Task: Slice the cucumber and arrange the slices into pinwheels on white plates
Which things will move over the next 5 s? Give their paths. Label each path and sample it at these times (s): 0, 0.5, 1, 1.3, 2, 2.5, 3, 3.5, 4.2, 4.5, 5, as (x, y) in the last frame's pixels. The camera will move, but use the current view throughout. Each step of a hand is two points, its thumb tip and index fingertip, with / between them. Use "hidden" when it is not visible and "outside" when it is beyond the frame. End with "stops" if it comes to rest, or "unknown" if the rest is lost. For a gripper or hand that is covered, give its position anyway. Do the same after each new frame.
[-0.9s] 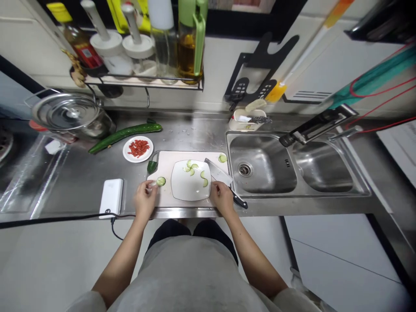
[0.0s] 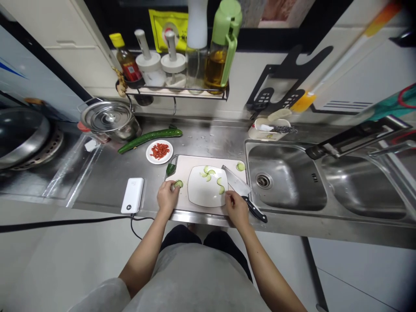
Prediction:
thin cucumber slice: (178, 184) (197, 194) (201, 203) (205, 205) (206, 206) (207, 202) (208, 197) (217, 184) (220, 184) stops
left hand: (177, 185)/(176, 183) (196, 192)/(192, 190) (198, 194)/(205, 197) (206, 204)/(207, 195) (211, 209)/(211, 199) (211, 204)/(210, 197) (212, 201)/(212, 195) (217, 188)/(218, 184) stops
right hand: (228, 195)/(225, 194) (204, 194)/(204, 188) (206, 202)/(204, 201) (210, 204)/(209, 204) (211, 210)/(209, 213) (210, 206)/(209, 208) (213, 201)/(211, 203) (222, 187)/(221, 188) (223, 183)/(222, 182) (228, 182)/(226, 182) (223, 193)/(222, 189)

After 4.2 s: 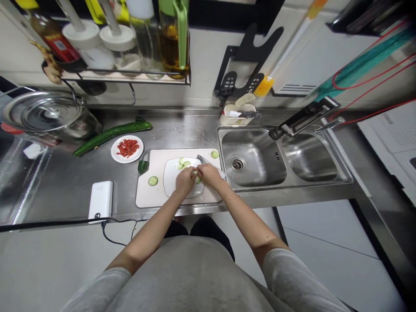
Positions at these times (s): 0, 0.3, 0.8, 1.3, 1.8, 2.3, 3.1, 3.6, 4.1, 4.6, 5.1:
thin cucumber slice: (153, 181) (153, 181) (153, 181) (153, 181) (153, 181) (153, 181) (153, 181) (153, 181) (153, 181) (153, 179) (161, 186)
left hand: (194, 174)/(196, 171) (196, 175)/(197, 173) (196, 175)/(197, 174) (195, 176)/(196, 175) (194, 176)/(194, 173) (194, 175)/(193, 175) (192, 178)/(192, 176) (158, 194)/(158, 191) (152, 183)/(148, 176) (153, 182)/(151, 177) (160, 185)/(159, 183)
right hand: (199, 171)/(198, 171) (203, 170)/(202, 170) (200, 181)/(199, 178) (199, 181)/(197, 179) (202, 177)/(202, 175) (199, 173)/(200, 173) (207, 172)/(206, 173) (216, 186)/(215, 185) (198, 193)/(197, 191) (194, 195)/(193, 192) (174, 186)/(173, 181)

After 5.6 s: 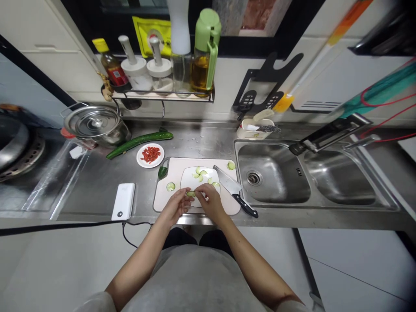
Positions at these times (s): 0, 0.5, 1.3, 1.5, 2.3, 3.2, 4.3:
thin cucumber slice: (191, 194) (194, 192) (196, 194) (196, 195) (197, 198) stops
left hand: (187, 188)/(190, 190) (196, 193)/(192, 183) (194, 198)/(198, 189) (194, 197)/(198, 189) (194, 196)/(198, 191) stops
right hand: (197, 191)/(195, 194) (198, 197)/(197, 196) (198, 199)/(198, 200) (199, 198)/(199, 200) (198, 202)/(199, 201) stops

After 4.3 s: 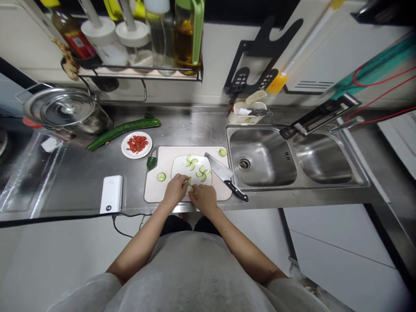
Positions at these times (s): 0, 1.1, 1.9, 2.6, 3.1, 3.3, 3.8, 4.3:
thin cucumber slice: (161, 177) (161, 176) (181, 180) (186, 184) (186, 181) (186, 180) (185, 181) (188, 183)
left hand: (186, 182)/(189, 178) (160, 179)/(158, 176) (180, 181)/(178, 179) (185, 182)/(183, 173) (188, 182)/(183, 171) (189, 181)/(183, 171) (187, 181)/(184, 171) (185, 186)/(188, 180)
right hand: (191, 190)/(193, 188) (197, 187)/(197, 185) (184, 180)/(184, 183) (189, 186)/(188, 186) (189, 185)/(188, 187) (189, 184)/(188, 186) (191, 183)/(188, 185) (192, 183)/(192, 184)

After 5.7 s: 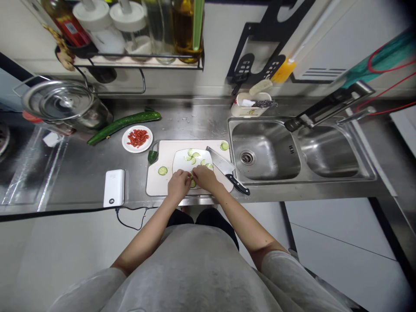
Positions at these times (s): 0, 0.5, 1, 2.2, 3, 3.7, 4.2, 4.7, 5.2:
thin cucumber slice: (162, 171) (162, 171) (162, 171) (162, 171) (163, 170) (173, 171) (181, 170) (180, 170) (178, 165)
left hand: (189, 179)/(190, 176) (189, 177)/(190, 176) (191, 176)/(191, 175) (161, 175)/(157, 170) (163, 172)/(161, 169) (173, 170)/(171, 168) (178, 167)/(181, 167) (180, 169)/(177, 160) (179, 165)/(175, 158)
right hand: (194, 175)/(195, 175) (202, 170)/(201, 171) (201, 176)/(201, 176) (225, 168)/(224, 169) (216, 169)/(215, 169) (194, 170)/(192, 167) (188, 170)/(185, 171) (186, 173)/(186, 175) (183, 168)/(183, 171)

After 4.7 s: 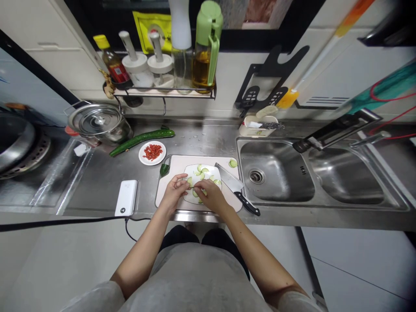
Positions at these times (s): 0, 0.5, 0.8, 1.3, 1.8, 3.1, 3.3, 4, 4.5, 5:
thin cucumber slice: (190, 185) (188, 180) (187, 178) (188, 177) stops
thin cucumber slice: (173, 184) (173, 184) (173, 184) (173, 184) (173, 184) (173, 184) (173, 184) (173, 184) (174, 183) (184, 186)
left hand: (191, 183)/(187, 175) (188, 180)/(185, 172) (186, 178)/(185, 171) (186, 178)/(188, 172) (185, 178)/(188, 174) (187, 179)/(190, 177) (187, 179)/(190, 177) (167, 183)/(167, 180) (172, 185)/(170, 182) (183, 186)/(180, 184)
right hand: (195, 188)/(195, 190) (192, 183)/(191, 185) (192, 180)/(191, 183) (192, 180)/(192, 183) (192, 182)/(192, 181) (192, 187)/(193, 185) (192, 187)/(192, 185) (199, 181)/(198, 179) (202, 186)/(200, 187) (189, 184)/(187, 181)

